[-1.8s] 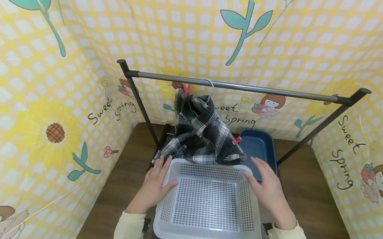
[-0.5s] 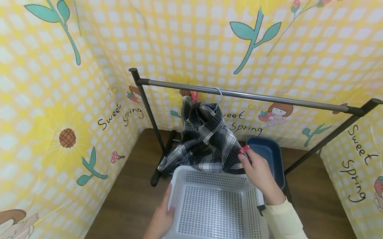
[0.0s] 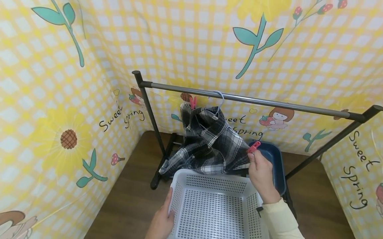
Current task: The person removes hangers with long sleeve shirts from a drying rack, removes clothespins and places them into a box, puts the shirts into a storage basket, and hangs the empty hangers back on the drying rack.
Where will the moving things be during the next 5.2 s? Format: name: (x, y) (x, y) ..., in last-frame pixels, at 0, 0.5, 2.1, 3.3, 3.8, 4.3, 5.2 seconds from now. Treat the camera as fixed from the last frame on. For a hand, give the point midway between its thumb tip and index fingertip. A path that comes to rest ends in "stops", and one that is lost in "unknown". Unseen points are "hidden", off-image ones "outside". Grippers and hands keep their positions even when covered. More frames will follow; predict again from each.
dark plaid shirt: (211, 143) (217, 141) hidden (219, 179) (214, 189) stops
light blue hanger: (217, 113) (221, 112) hidden (220, 162) (214, 176) (213, 178) (211, 179)
red clothespin: (254, 147) (263, 145) hidden (287, 184) (269, 192) (264, 192) (310, 180)
red clothespin: (193, 102) (195, 101) hidden (175, 158) (169, 173) (169, 176) (169, 178)
left hand: (167, 197) (167, 197) (166, 197) (149, 168) (164, 180) (164, 182) (165, 184)
right hand: (242, 155) (252, 152) unknown

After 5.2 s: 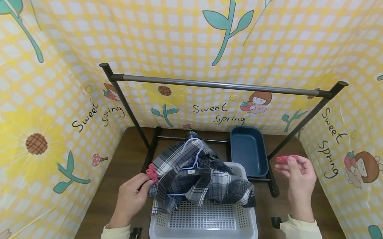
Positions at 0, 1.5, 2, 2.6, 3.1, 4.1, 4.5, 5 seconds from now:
dark plaid shirt: (197, 179) (195, 179) (195, 178) (197, 177) (179, 178) (207, 174) (208, 174) (176, 188)
light blue hanger: (194, 169) (191, 169) (191, 168) (193, 167) (190, 167) (203, 169) (202, 170) (204, 151)
red clothespin: (287, 159) (247, 161) (243, 162) stops
red clothespin: (152, 173) (149, 174) (149, 173) (153, 172) (158, 174) (160, 174) (164, 176) (178, 169)
right hand: (280, 156) (239, 164) (238, 165) (247, 134) (181, 164) (149, 174) (154, 173) (170, 168)

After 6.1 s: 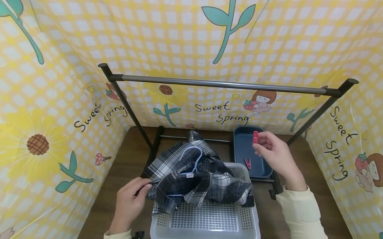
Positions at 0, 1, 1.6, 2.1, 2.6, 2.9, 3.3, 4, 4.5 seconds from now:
red clothespin: (256, 139) (246, 152) (244, 160) (243, 163) stops
right hand: (246, 141) (239, 157) (240, 159) (247, 152) (241, 166) (235, 177) (233, 182) (237, 184) (237, 184)

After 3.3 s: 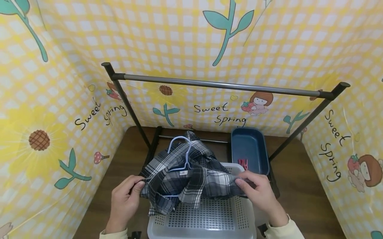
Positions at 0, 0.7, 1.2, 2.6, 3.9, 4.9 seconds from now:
light blue hanger: (186, 170) (191, 170) (191, 169) (186, 162) (180, 172) (171, 170)
left hand: (140, 180) (146, 180) (148, 180) (162, 173) (162, 175) (155, 171)
right hand: (230, 180) (234, 182) (234, 182) (230, 179) (230, 176) (231, 166)

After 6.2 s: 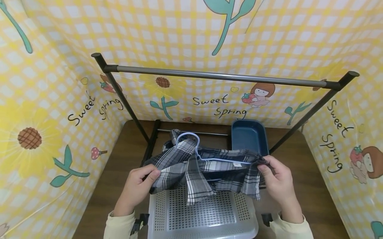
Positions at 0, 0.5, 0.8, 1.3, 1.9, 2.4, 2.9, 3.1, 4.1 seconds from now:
dark plaid shirt: (200, 173) (204, 172) (202, 173) (201, 175) (203, 175) (204, 175) (207, 167) stops
light blue hanger: (200, 161) (199, 158) (197, 158) (192, 160) (190, 165) (191, 172) (189, 160) (188, 157) (189, 160)
left hand: (154, 174) (163, 171) (168, 169) (172, 168) (172, 169) (173, 177) (171, 165) (169, 162) (171, 166)
right hand: (251, 164) (246, 164) (243, 164) (239, 166) (244, 165) (250, 157) (254, 152) (266, 157) (242, 142)

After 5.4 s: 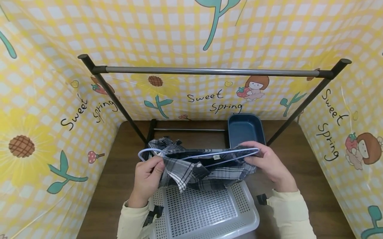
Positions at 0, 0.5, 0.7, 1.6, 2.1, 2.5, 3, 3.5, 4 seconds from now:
light blue hanger: (184, 159) (189, 161) (198, 167) (227, 163) (245, 164) (265, 157) (310, 117) (291, 111) (283, 116)
left hand: (158, 165) (163, 166) (168, 167) (170, 165) (165, 163) (156, 158) (149, 159) (147, 161) (147, 163)
right hand: (236, 152) (245, 160) (245, 172) (287, 170) (303, 171) (319, 170) (351, 164) (324, 150) (316, 153)

